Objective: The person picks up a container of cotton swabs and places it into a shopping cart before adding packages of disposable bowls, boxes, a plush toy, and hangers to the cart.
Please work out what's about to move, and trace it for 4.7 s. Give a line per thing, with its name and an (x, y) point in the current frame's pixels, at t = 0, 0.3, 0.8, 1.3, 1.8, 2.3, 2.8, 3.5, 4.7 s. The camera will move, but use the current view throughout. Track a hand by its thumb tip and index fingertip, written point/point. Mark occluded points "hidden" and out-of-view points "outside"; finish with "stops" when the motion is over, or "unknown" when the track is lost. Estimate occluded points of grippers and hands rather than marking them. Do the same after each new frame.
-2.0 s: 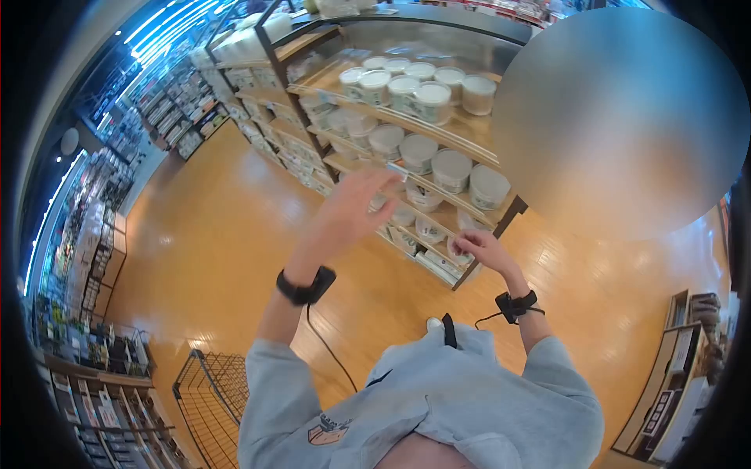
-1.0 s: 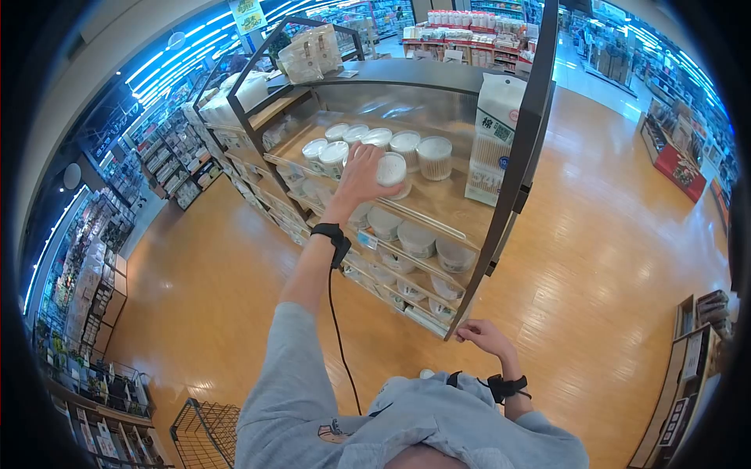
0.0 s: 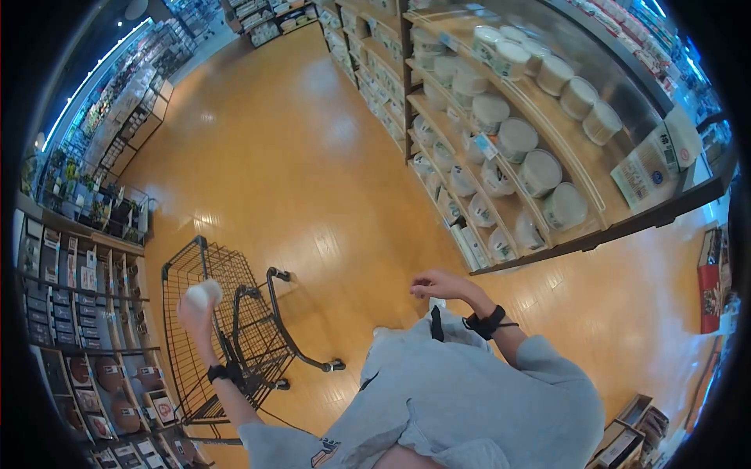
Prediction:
clear round cotton swab container: (205, 294) (207, 352) (243, 363) (341, 174) stops
black wire shopping cart: (223, 334) (223, 334) (223, 334) (223, 334) (163, 372) (175, 336) (191, 274) (168, 228) (189, 172)
left hand: (212, 300)/(189, 290) (212, 355)/(193, 349) (236, 368)/(232, 372) (217, 432)/(206, 441) (224, 430)/(226, 424) (207, 391)/(206, 389) (211, 353)/(211, 353) (161, 301)/(161, 305) (134, 210)/(134, 202)
right hand: (413, 291)/(413, 292) (367, 315)/(370, 315) (342, 339)/(346, 335) (322, 348)/(327, 344) (314, 353)/(319, 347) (231, 318)/(229, 311) (228, 211)/(226, 213) (205, 203)/(205, 204) (179, 217)/(182, 201)

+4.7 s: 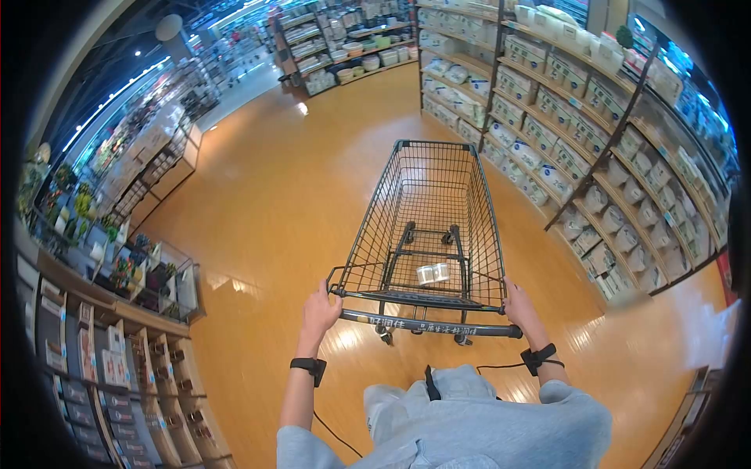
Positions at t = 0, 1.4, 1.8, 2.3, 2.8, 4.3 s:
black wire shopping cart: (427, 234) (397, 135) (383, 108) (393, 92) (414, 79) (437, 83)
left hand: (338, 297)/(324, 281) (334, 122)/(337, 114) (348, 98)/(352, 92) (368, 78)/(375, 73) (397, 52)/(406, 51) outside
right hand: (506, 302)/(506, 278) (397, 193)/(396, 190) (384, 167)/(385, 163) (375, 145)/(376, 144) (375, 110)/(379, 109) (375, 102)/(382, 103)

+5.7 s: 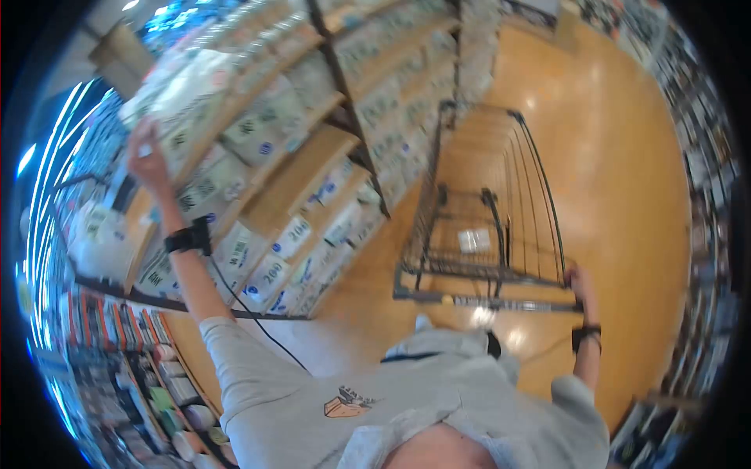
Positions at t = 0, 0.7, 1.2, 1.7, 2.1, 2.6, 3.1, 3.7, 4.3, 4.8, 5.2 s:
black wire shopping cart: (483, 205) (492, 218) (489, 207) (486, 201) (483, 200) (487, 208) (498, 208) (496, 209) (488, 198) (488, 204) (488, 209)
white and green bag of disposable bowls: (182, 100) (416, 169) (456, 242) stops
small pack of toothpick jars: (236, 72) (236, 72) (236, 72) (236, 72) (243, 62) (436, 141) (435, 239) stops
small pack of toothpick jars: (260, 53) (260, 53) (260, 53) (260, 53) (260, 53) (260, 53) (260, 53) (260, 53) (260, 53) (280, 33) (361, 41)
left hand: (150, 129)/(149, 120) (389, 119)/(387, 108) (443, 200)/(431, 196) (250, 61)/(231, 51) (255, 65)/(238, 53) (439, 151)/(433, 128) (446, 242)/(446, 228) (461, 213)/(451, 209) (296, 37)/(280, 18) (284, 39)/(273, 25) (392, 64)/(368, 41)

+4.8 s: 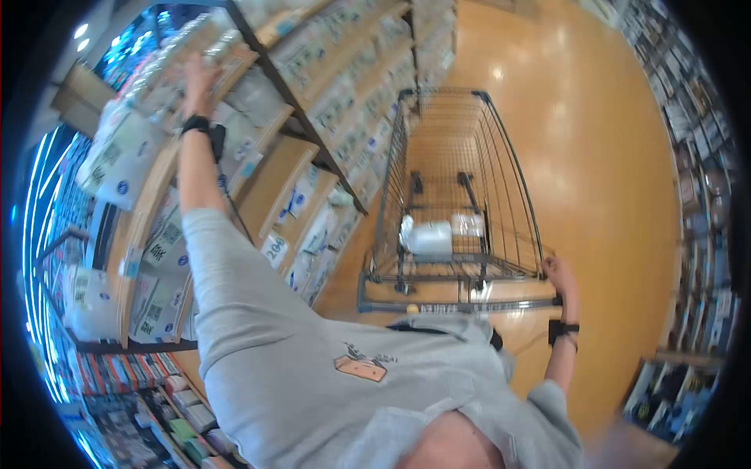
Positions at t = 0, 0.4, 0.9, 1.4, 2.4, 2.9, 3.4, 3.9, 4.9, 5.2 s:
black wire shopping cart: (452, 197) (452, 203) (461, 205) (480, 202) (455, 193) (445, 194) (446, 173) (465, 124) (471, 85) (474, 77)
small pack of toothpick jars: (211, 61) (347, 84) (424, 211) (435, 183) (441, 168) stops
white package of disposable boxes: hidden hidden hidden hidden hidden hidden hidden hidden (331, 109) (354, 94)
left hand: (213, 70)/(199, 58) (310, 83)/(279, 66) (416, 209)/(417, 199) (414, 216)/(410, 215) (393, 222)/(369, 219) (371, 267)/(359, 259) (382, 230)/(375, 226) (406, 155)/(395, 156) (335, 116)/(318, 103) (349, 102)/(347, 93)
right hand: (542, 263)/(544, 264) (542, 265)/(542, 265) (545, 262)/(545, 262) (546, 264)/(545, 264) (547, 265)/(544, 264) (543, 275)/(536, 274) (552, 237)/(546, 240) (554, 178)/(546, 175) (541, 124)/(534, 124) (541, 119)/(535, 119)

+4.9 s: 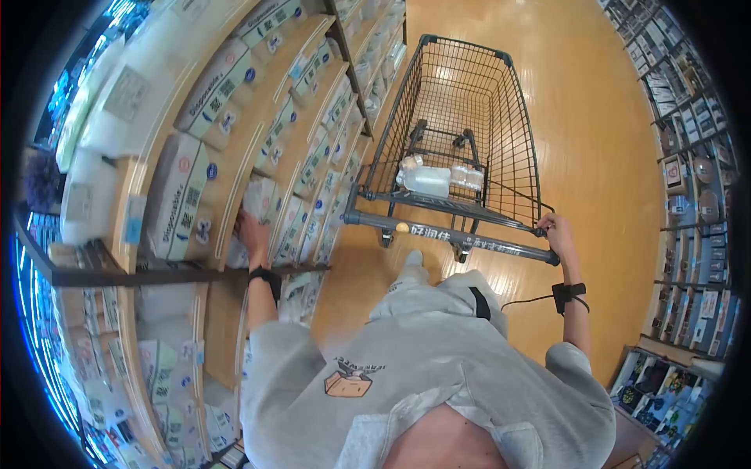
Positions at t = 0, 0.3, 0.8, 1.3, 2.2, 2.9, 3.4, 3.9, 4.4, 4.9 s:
black wire shopping cart: (455, 147) (459, 132) (478, 138) (479, 139) (523, 129) (613, 121) (636, 120) (636, 113) (643, 136) (636, 142)
white package of disposable boxes: (257, 211) (279, 208) (453, 125) (618, 143) stops
left hand: (264, 221)/(238, 208) (275, 223)/(269, 212) (435, 139)/(447, 122) (419, 176)/(405, 152) (466, 212)/(453, 184) (562, 126)/(557, 113) (590, 88)/(583, 80) (598, 82)/(603, 77) (606, 91)/(612, 98) (610, 111)/(615, 119)
right hand: (550, 228)/(541, 225) (553, 221)/(544, 218) (555, 223)/(547, 219) (558, 235)/(550, 231) (595, 239)/(587, 235) (642, 202)/(641, 200) (646, 194)/(645, 192) (628, 180)/(627, 180) (608, 147)/(606, 152) (605, 131)/(611, 140)

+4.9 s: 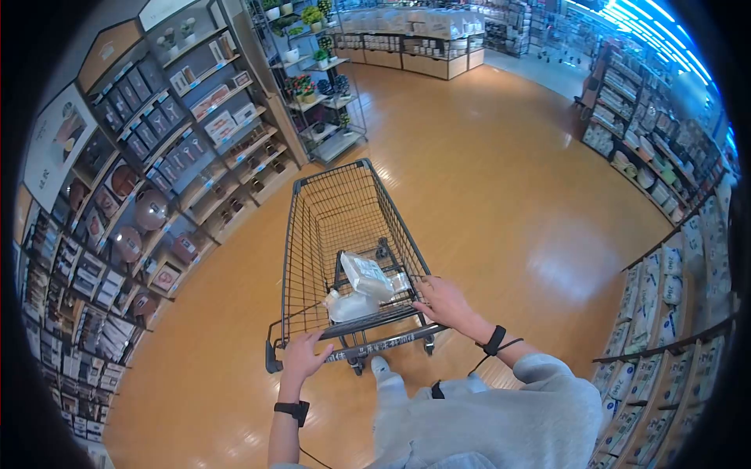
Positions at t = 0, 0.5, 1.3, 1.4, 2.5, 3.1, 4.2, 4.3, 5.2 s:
black wire shopping cart: (346, 258) (368, 225) (388, 223) (388, 220) (414, 136) (415, 110) (405, 77) (403, 74) (385, 63)
left hand: (333, 345)/(321, 330) (350, 281)/(342, 275) (368, 243)/(366, 238) (367, 239)/(365, 234) (389, 155)/(384, 156) (412, 129)/(407, 132) (386, 89)/(383, 91) (384, 84)/(382, 87) (372, 72)/(371, 75)
right hand: (419, 299)/(422, 279) (413, 295)/(413, 267) (404, 255)/(404, 241) (402, 252)/(403, 237) (427, 167)/(427, 157) (448, 130)/(441, 122) (422, 89)/(419, 87) (420, 86)/(417, 84) (400, 68)/(396, 66)

